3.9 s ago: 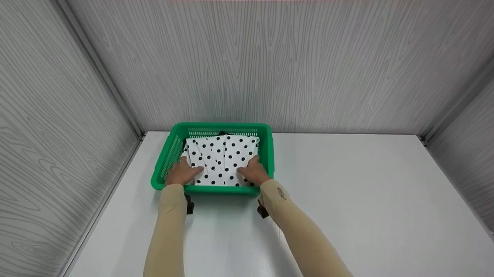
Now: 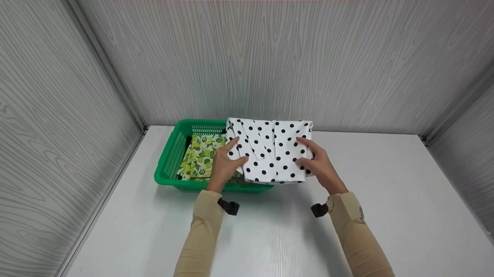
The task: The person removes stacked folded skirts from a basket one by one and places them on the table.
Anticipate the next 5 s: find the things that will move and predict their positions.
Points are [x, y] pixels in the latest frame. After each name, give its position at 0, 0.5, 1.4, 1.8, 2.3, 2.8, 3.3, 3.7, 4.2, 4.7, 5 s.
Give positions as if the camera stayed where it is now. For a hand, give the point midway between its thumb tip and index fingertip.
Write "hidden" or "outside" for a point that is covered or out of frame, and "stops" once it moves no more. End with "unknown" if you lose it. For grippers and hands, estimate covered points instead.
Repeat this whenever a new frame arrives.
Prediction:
white skirt with black polka dots: [270, 151] [285, 154] [314, 162] [321, 168] [321, 184] [317, 184] [317, 184] [319, 185] [315, 172] [313, 159] [313, 156]
left hand: [240, 143] [254, 146] [285, 155] [295, 164] [297, 181] [289, 184] [293, 192] [300, 210] [300, 199] [297, 181] [296, 176]
right hand: [294, 146] [310, 150] [339, 158] [344, 164] [341, 176] [343, 180] [343, 194] [337, 208] [333, 193] [329, 178] [327, 176]

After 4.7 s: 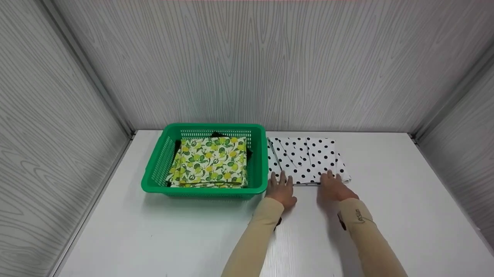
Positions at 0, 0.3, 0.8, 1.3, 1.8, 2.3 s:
left hand: [289, 183] [288, 178] [294, 180] [273, 164] [238, 159] [216, 161]
right hand: [321, 180] [319, 177] [318, 166] [293, 152] [259, 153] [242, 154]

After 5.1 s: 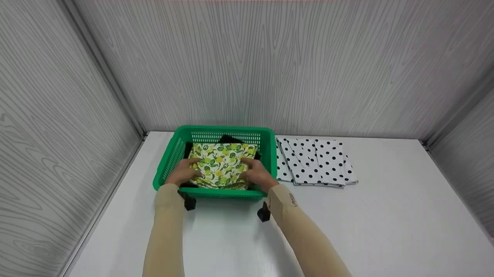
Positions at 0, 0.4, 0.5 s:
left hand: [198, 163] [199, 155] [199, 152]
right hand: [237, 163] [241, 156] [243, 153]

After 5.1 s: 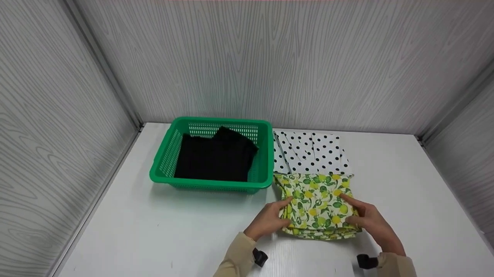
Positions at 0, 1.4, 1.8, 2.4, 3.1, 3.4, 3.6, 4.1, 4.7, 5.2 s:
left hand: [288, 204] [257, 180] [235, 161] [217, 156] [203, 153] [199, 149] [196, 150] [189, 152] [193, 154] [193, 154]
right hand: [338, 201] [320, 174] [294, 161] [262, 154] [241, 154] [237, 156] [236, 157] stops

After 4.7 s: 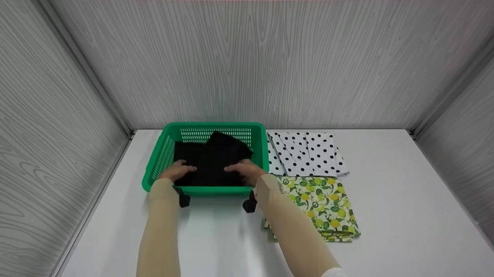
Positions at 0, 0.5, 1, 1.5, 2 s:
left hand: [186, 161] [187, 160] [191, 160] [192, 158] [190, 147]
right hand: [231, 163] [228, 162] [228, 160] [231, 159] [236, 150]

